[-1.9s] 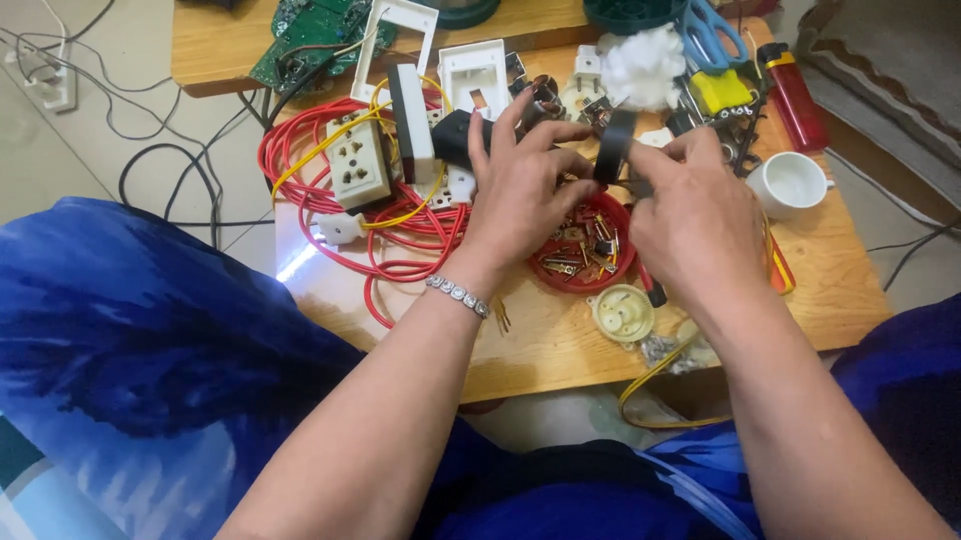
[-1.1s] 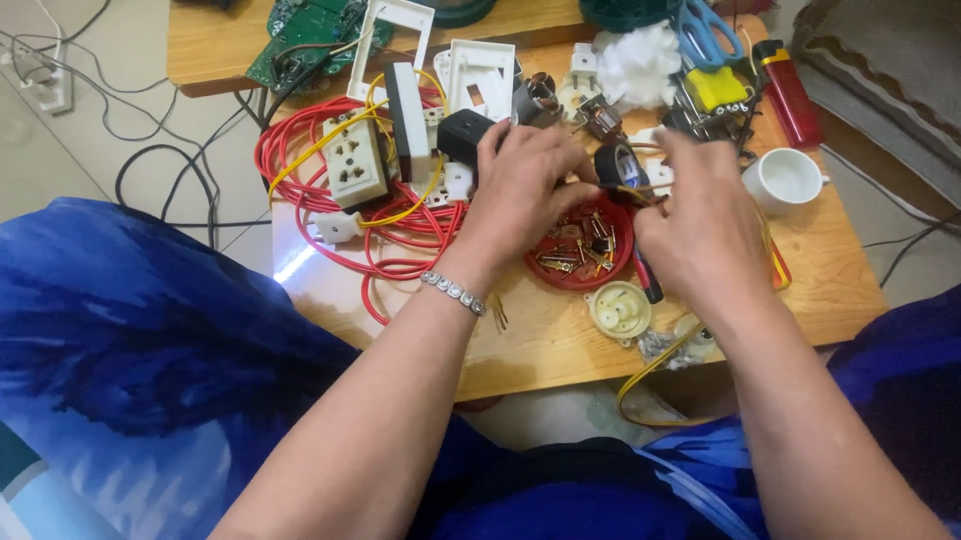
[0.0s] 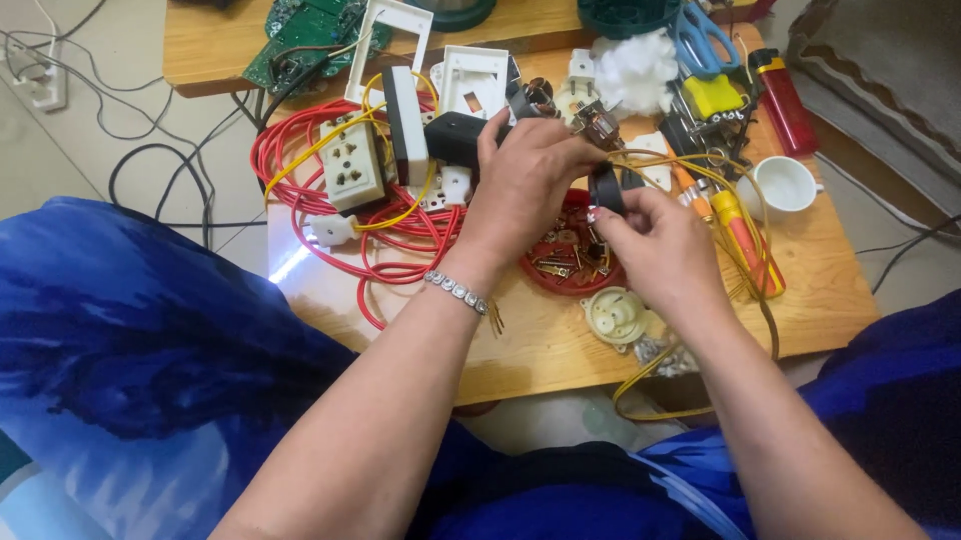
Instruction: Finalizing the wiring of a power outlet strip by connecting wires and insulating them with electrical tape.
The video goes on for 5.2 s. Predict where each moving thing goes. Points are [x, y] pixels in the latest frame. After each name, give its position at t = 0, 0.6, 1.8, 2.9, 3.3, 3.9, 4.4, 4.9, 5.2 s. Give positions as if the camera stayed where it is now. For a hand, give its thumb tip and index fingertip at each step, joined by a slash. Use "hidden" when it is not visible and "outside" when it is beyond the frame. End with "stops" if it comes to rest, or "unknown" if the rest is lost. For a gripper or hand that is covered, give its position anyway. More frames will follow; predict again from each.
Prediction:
black electrical tape roll: [605, 192] [666, 163] [625, 195] [618, 217] [602, 217] [593, 226] [585, 228] [581, 251] [585, 255]
black power strip: [463, 139] [476, 140] [467, 142] [517, 145] [511, 143] [501, 143] [497, 145] [500, 153] [508, 152]
yellow power strip wire: [691, 165] [617, 150] [692, 168] [651, 188] [630, 188] [612, 192] [608, 187] [642, 214] [661, 220]
left hand: [588, 166]/[598, 161] [604, 183]/[620, 164] [607, 175]/[615, 166] [603, 214]/[610, 195] [588, 187]/[614, 196] [590, 192]/[607, 213] [582, 203]/[587, 199] [581, 210]/[592, 225] [591, 216]/[604, 230]
right hand: [593, 224]/[603, 216] [730, 124]/[693, 146] [609, 208]/[611, 213] [645, 242]/[634, 228] [648, 197]/[656, 180] [636, 199]/[635, 204] [633, 186]/[637, 188] [647, 184]/[638, 204] [740, 96]/[744, 92]

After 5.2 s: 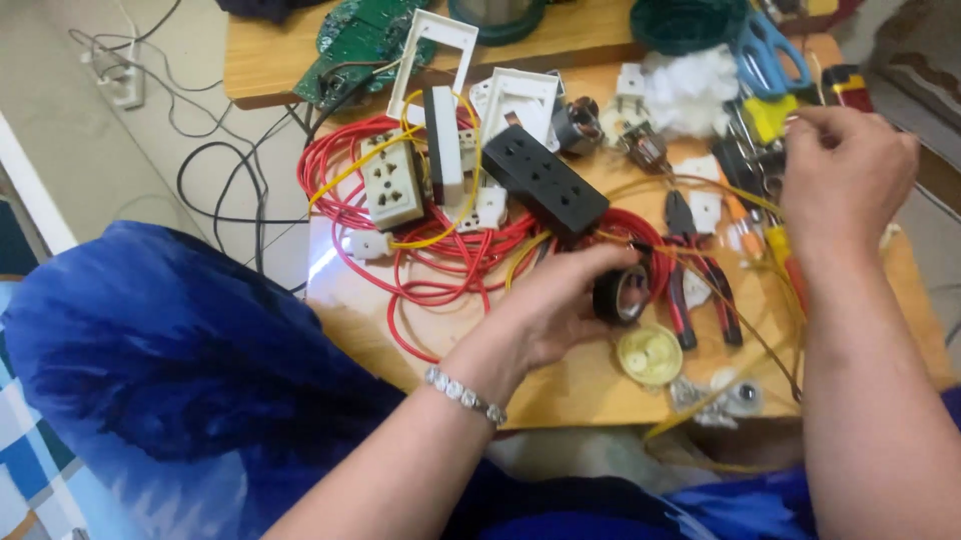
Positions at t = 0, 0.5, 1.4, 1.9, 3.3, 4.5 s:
black electrical tape roll: [620, 293] [613, 302] [606, 291] [589, 302] [594, 321] [610, 281]
blue-handled scissors: [766, 51] [763, 43] [842, 150] [778, 406] [734, 361] [701, 390]
black power strip: [544, 183] [544, 172] [546, 193] [542, 197] [545, 207] [551, 195]
yellow power strip wire: [706, 262] [706, 253] [722, 280] [732, 291] [722, 295] [673, 252]
left hand: [628, 254]/[642, 266] [642, 264]/[640, 292] [620, 244]/[618, 271] [597, 265]/[614, 280] [602, 287]/[600, 293] [639, 314]/[618, 244]
right hand: [804, 122]/[810, 117] [783, 75]/[798, 60] [818, 205]/[813, 207] [842, 419]/[796, 415] [731, 366]/[749, 416] [666, 275]/[669, 218]

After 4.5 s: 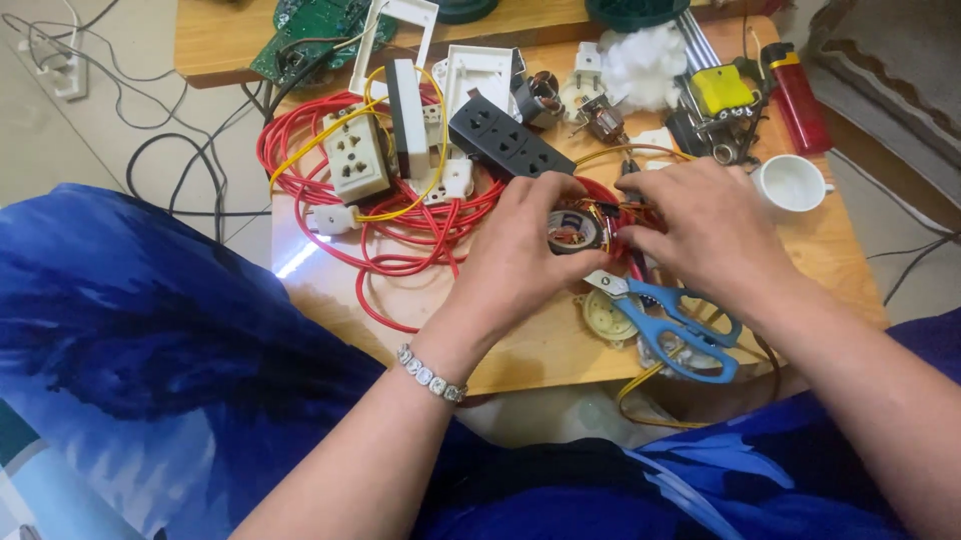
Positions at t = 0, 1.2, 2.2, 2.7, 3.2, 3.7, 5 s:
black electrical tape roll: [571, 231] [571, 231] [582, 230] [579, 228] [582, 233] [515, 152] [581, 115]
yellow power strip wire: [631, 207] [635, 214] [654, 227] [660, 148] [663, 153] [711, 146] [711, 146]
black power cable: [288, 83] [288, 83] [288, 83] [288, 83] [288, 83] [288, 83] [378, 90]
left hand: [599, 261]/[578, 195] [606, 259]/[575, 188] [622, 257]/[584, 187] [627, 258]/[582, 187] [619, 263]/[579, 193] [566, 181]/[507, 84] [369, 48]/[344, 9]
right hand: [626, 232]/[626, 177] [649, 200]/[632, 186] [615, 175]/[613, 208] [616, 211]/[629, 200] [615, 206]/[619, 208] [598, 125]/[562, 156] [613, 133]/[603, 120]

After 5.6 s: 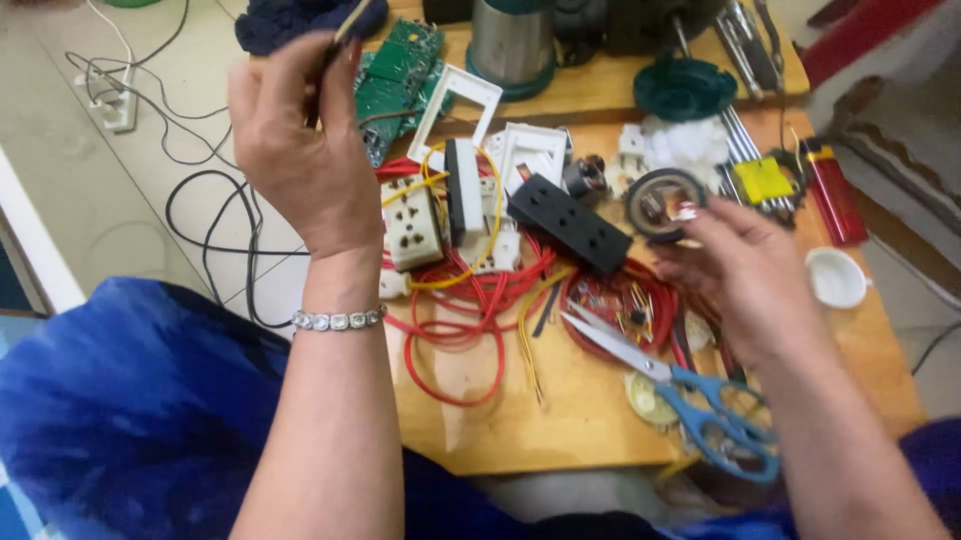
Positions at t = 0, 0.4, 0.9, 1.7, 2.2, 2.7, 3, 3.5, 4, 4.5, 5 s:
black electrical tape roll: [665, 204] [673, 253] [628, 241] [617, 252] stops
black power strip: [568, 225] [568, 225] [568, 225] [568, 225] [568, 225] [555, 166] [535, 162] stops
yellow power strip wire: [741, 217] [741, 217] [741, 217] [741, 217] [756, 234] [722, 220] [677, 209] [641, 197] [596, 199] [578, 205] [577, 212]
black power cable: [318, 83] [386, 215] [420, 240] [438, 241] [434, 246] [426, 251] [398, 251] [385, 248] [394, 241] [409, 261] [412, 266]
left hand: [391, 46]/[375, 21] [582, 177]/[599, 147] [574, 188]/[576, 174] [597, 201]/[604, 193] [597, 213]/[602, 204] [571, 193]/[574, 197] [521, 162]/[524, 167] [510, 145]/[515, 129] [545, 149]/[551, 138] [559, 168]/[564, 165] [577, 177]/[587, 176]
right hand: [706, 213]/[712, 184] [700, 244]/[688, 224] [648, 233]/[664, 234] [841, 282]/[838, 283] [762, 275]/[773, 251] [770, 214]/[767, 199] [680, 220]/[683, 203] [524, 289]/[507, 284] [634, 174]/[628, 165] [582, 203]/[576, 191] [600, 193]/[596, 187]

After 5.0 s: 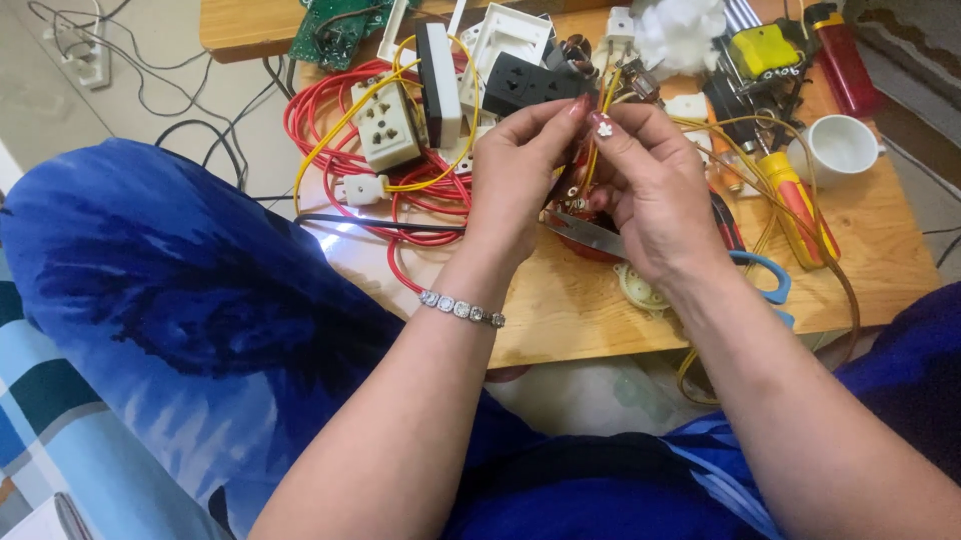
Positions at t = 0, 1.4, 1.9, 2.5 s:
yellow power strip wire: [598, 127] [603, 125] [616, 185] [619, 190]
left hand: [577, 111]/[587, 112] [579, 98]/[588, 88] [581, 110]/[588, 89] [594, 118]/[601, 99]
right hand: [605, 127]/[600, 121] [610, 134]/[608, 123] [652, 114]/[642, 108] [646, 120]/[636, 119]

